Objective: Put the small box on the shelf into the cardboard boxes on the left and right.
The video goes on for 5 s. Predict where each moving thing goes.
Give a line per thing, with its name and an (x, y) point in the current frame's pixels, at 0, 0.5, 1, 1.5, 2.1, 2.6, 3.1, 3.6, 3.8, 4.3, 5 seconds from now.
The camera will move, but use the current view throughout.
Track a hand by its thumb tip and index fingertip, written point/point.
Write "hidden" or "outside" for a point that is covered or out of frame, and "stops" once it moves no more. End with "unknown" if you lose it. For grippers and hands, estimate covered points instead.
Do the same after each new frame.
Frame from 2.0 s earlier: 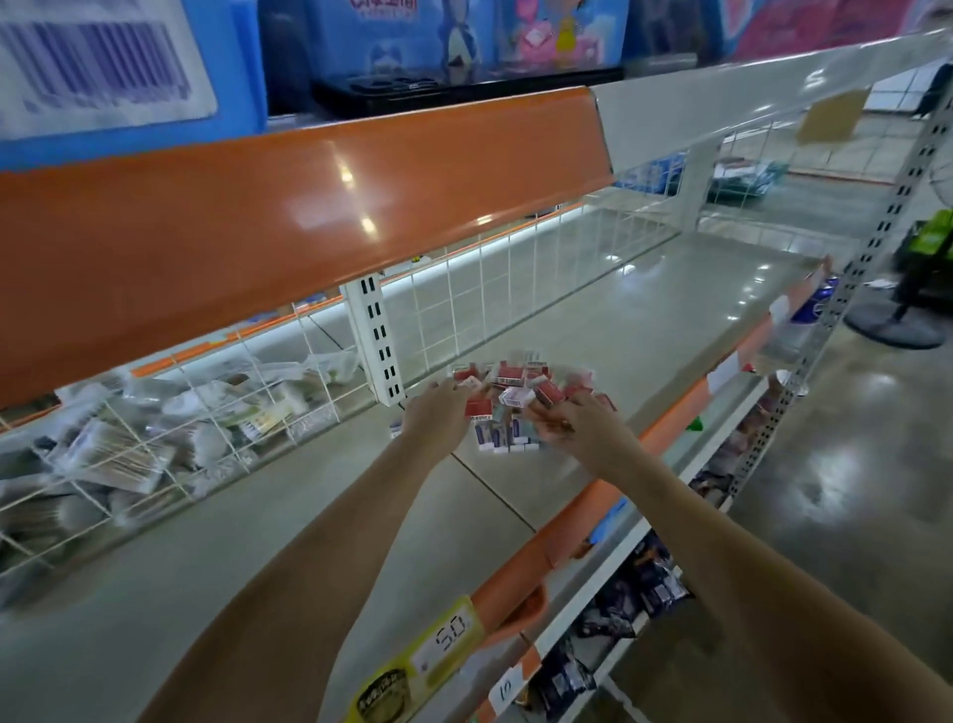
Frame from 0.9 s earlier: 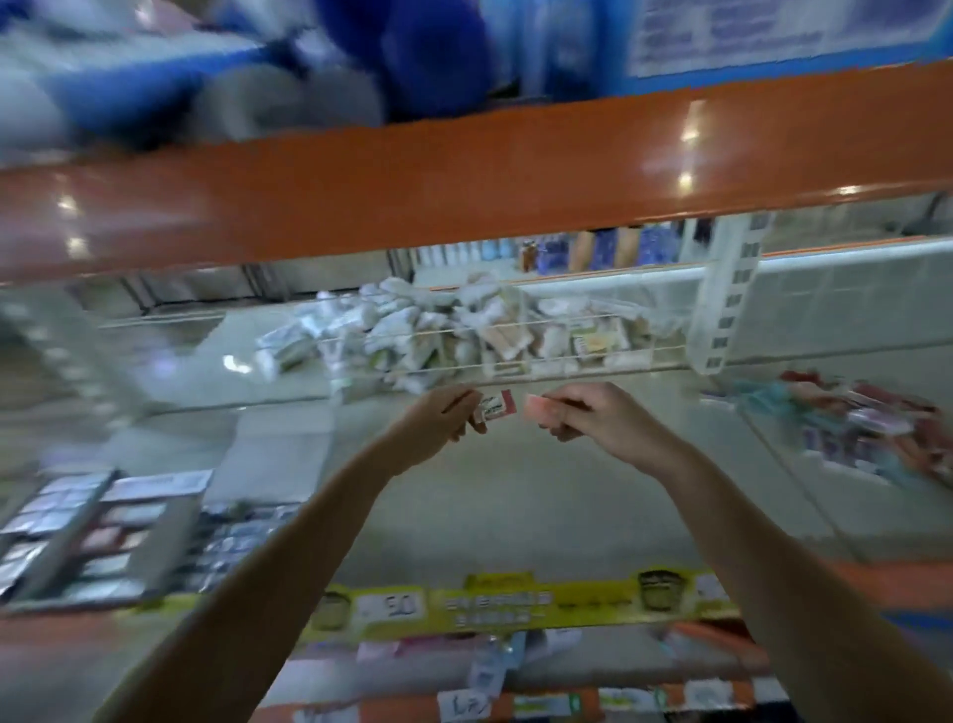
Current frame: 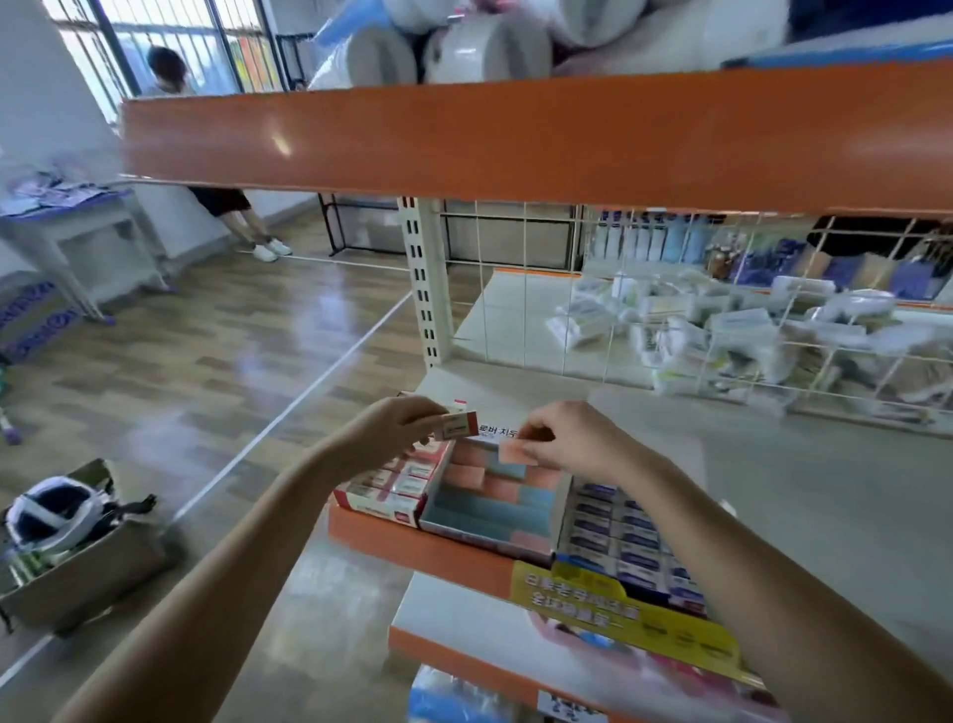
red and white sleeved eraser: (456, 425) (457, 429) (444, 432) (398, 456) hidden hidden hidden hidden hidden hidden hidden
pink eraser: (515, 452) (502, 480) (497, 483) (473, 479) (488, 481) (501, 484) stops
left hand: (442, 421)/(455, 423) (445, 426)/(456, 426) (432, 425)/(446, 421) (387, 446)/(397, 442) (416, 445)/(408, 441) (410, 429)/(407, 436) (733, 410)/(724, 388) outside outside outside outside
right hand: (515, 442)/(514, 439) (507, 463)/(498, 460) (499, 477)/(498, 465) (455, 463)/(461, 450) (451, 469)/(454, 455) (467, 453)/(471, 444) (756, 434)/(756, 408) outside outside outside outside

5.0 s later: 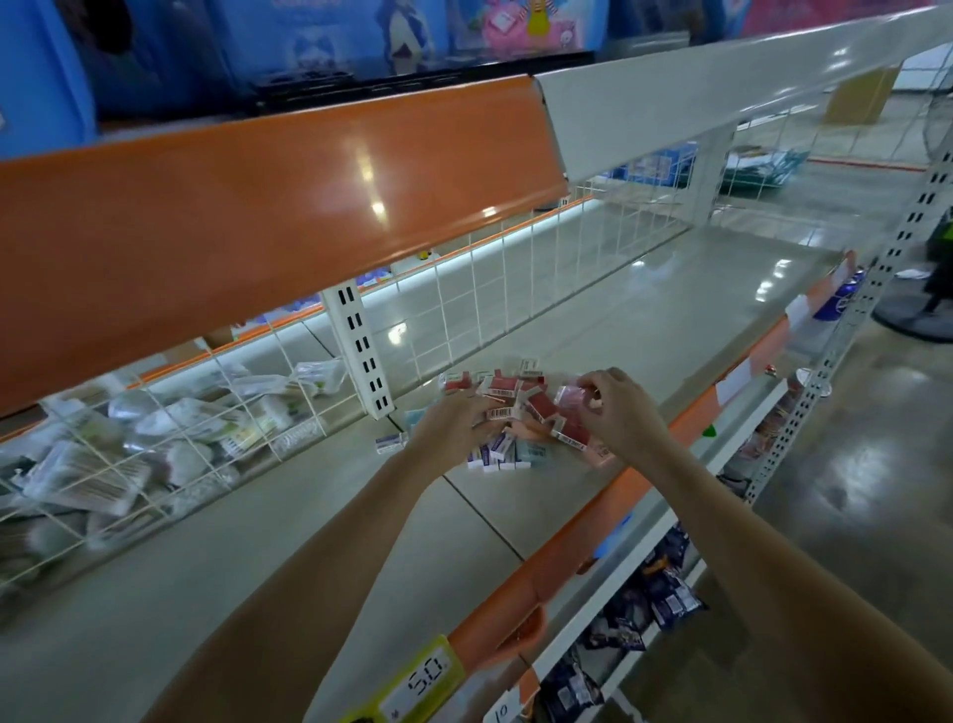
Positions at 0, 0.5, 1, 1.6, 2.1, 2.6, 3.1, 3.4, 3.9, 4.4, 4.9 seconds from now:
red and white sleeved eraser: (500, 413) (340, 478) outside hidden hidden hidden hidden hidden hidden hidden hidden
red and white sleeved eraser: (573, 397) (398, 450) outside hidden hidden hidden hidden hidden hidden hidden hidden
left hand: (496, 420)/(495, 406) (338, 480)/(348, 477) outside unknown
right hand: (580, 399)/(581, 382) (413, 427)/(405, 453) outside unknown

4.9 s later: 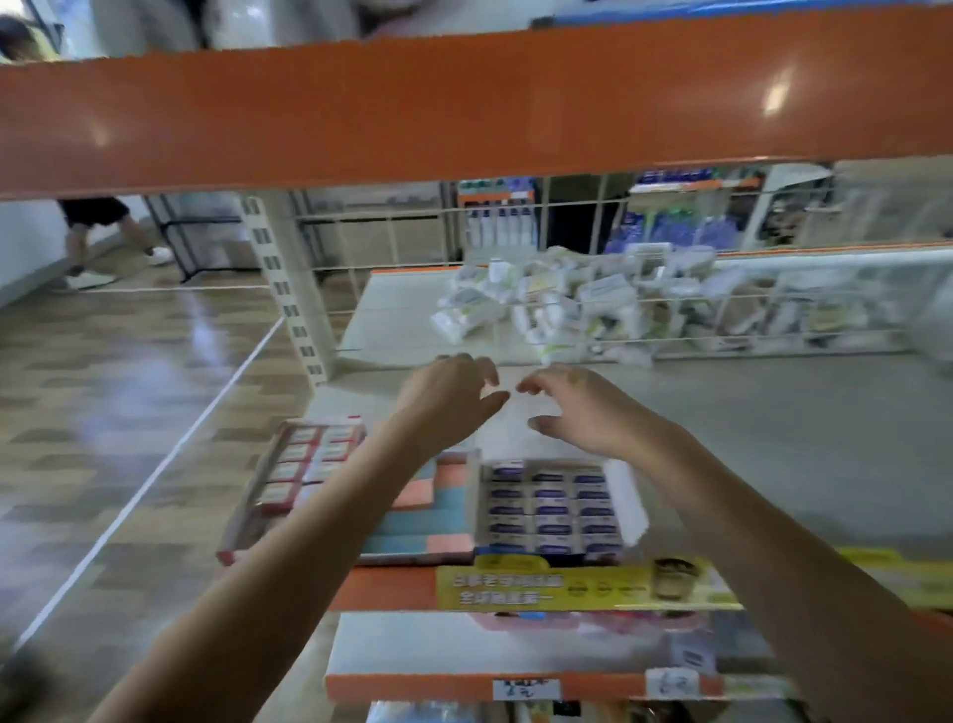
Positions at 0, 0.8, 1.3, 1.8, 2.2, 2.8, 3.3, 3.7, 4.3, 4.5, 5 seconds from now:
blue and white sleeved eraser: hidden hidden outside outside outside (740, 442) (469, 475) (399, 485) (399, 465) (404, 461) (418, 462)
pink eraser: hidden hidden hidden outside outside (819, 434) (520, 458) (445, 457) (452, 461) stops
left hand: (506, 391)/(495, 379) outside outside outside outside (732, 455)/(743, 432) (461, 488)/(461, 464) (394, 497)/(390, 471) (396, 467)/(391, 445) (401, 462)/(397, 440) (413, 462)/(411, 441)
right hand: (524, 418)/(513, 382) outside outside outside outside (815, 456)/(804, 430) (525, 475)/(512, 441) (447, 453)/(431, 433) (446, 461)/(448, 443) (445, 452)/(447, 440) (443, 460)/(447, 451)

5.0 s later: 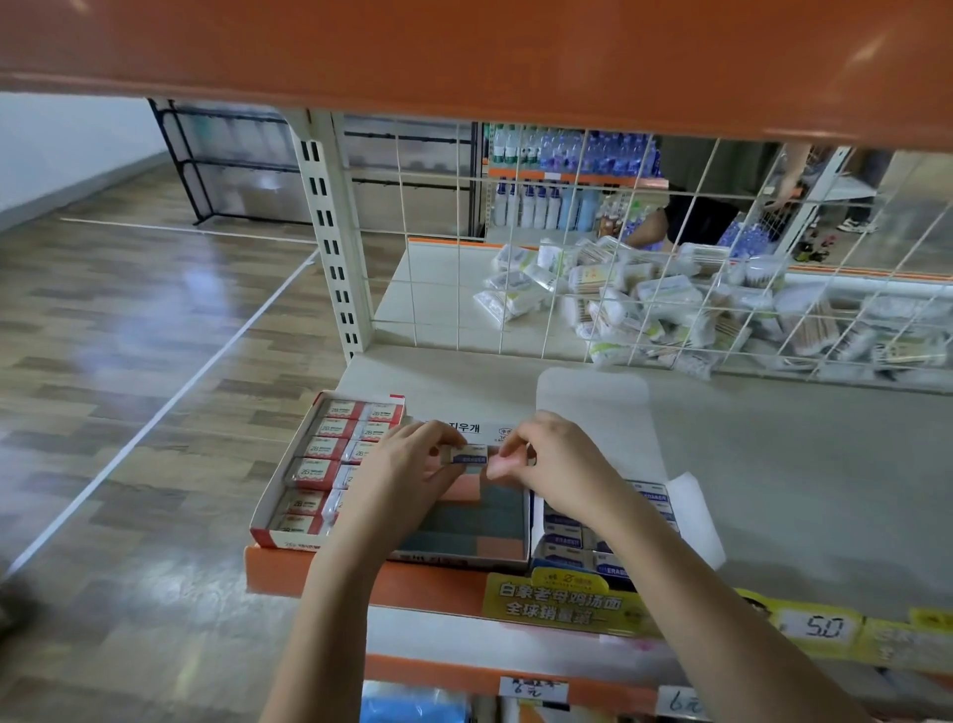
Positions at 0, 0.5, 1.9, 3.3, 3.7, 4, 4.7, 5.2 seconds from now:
blue and white sleeved eraser: (469, 456) (465, 458) (616, 484) hidden hidden hidden hidden hidden
left hand: (464, 456)/(463, 432) (461, 461)/(460, 437) (619, 471)/(620, 451) outside outside outside outside outside
right hand: (495, 457)/(498, 447) (505, 452)/(495, 438) (697, 482)/(690, 457) outside/(944, 478) outside outside outside outside

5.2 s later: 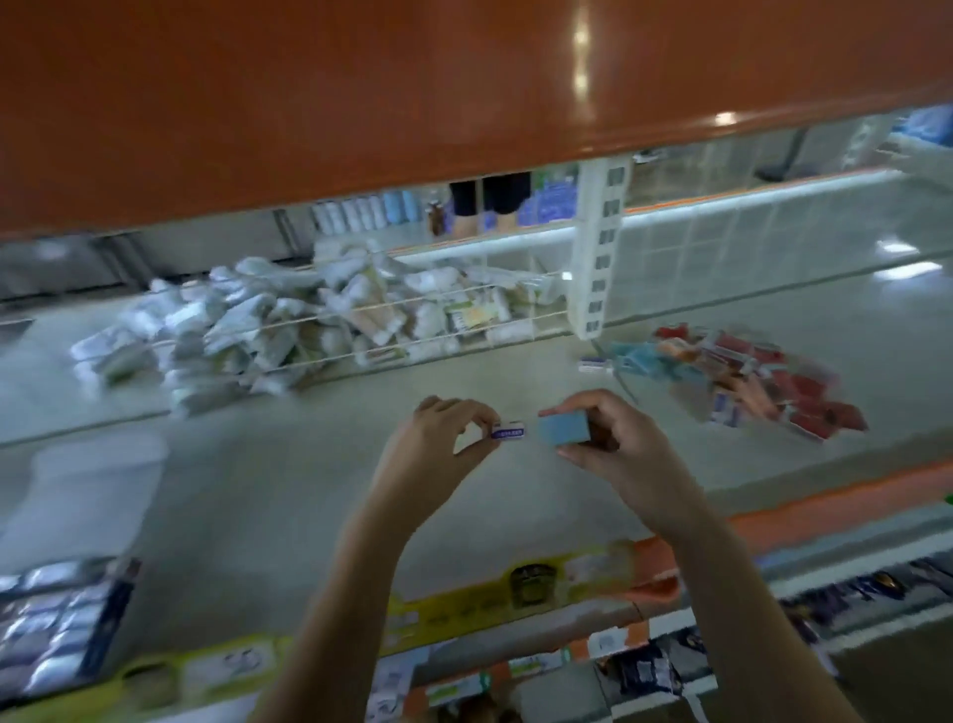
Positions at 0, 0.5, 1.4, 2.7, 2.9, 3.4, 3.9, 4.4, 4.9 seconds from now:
blue and white sleeved eraser: (508, 432) (84, 550) outside outside outside (89, 570) (91, 570) (84, 569) (78, 574)
light blue eraser: (563, 428) (97, 540) outside outside stops
left hand: (496, 434)/(500, 421) (67, 568)/(71, 547) outside outside outside (89, 557)/(110, 535) stops
right hand: (556, 448)/(555, 416) (127, 554)/(105, 518) outside outside (0, 539)/(20, 519) (116, 554)/(138, 537) (123, 557)/(131, 538) (126, 556)/(132, 538) (134, 556)/(132, 539)

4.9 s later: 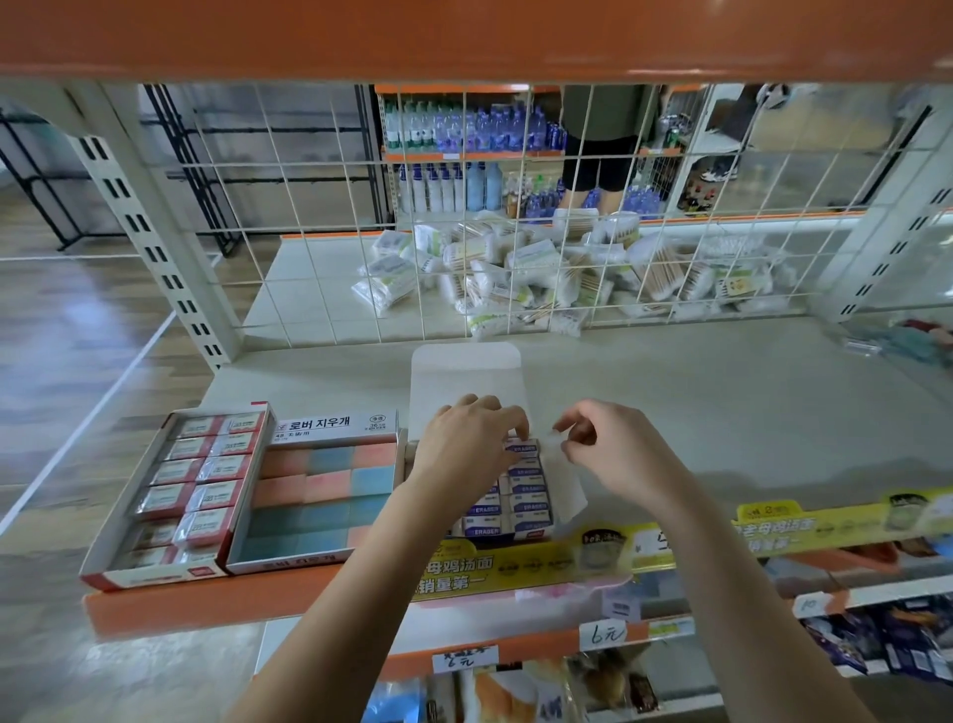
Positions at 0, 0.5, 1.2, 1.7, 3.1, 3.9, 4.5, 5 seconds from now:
blue and white sleeved eraser: (861, 346) (861, 346) (878, 344) (887, 344) (674, 369) (397, 424) (403, 426) (484, 453)
blue and white sleeved eraser: hidden hidden hidden outside (710, 375) (449, 465) (432, 460) hidden
left hand: (531, 438)/(532, 415) (563, 389)/(560, 376) (943, 398)/(926, 381) (867, 346)/(865, 334) (656, 367)/(665, 344) (405, 437)/(405, 410) (410, 435)/(416, 410) (494, 453)/(498, 428)
right hand: (563, 438)/(550, 425) (600, 407)/(592, 394) outside outside (710, 381)/(705, 363) (447, 465)/(444, 440) (426, 466)/(431, 447) (542, 434)/(550, 412)

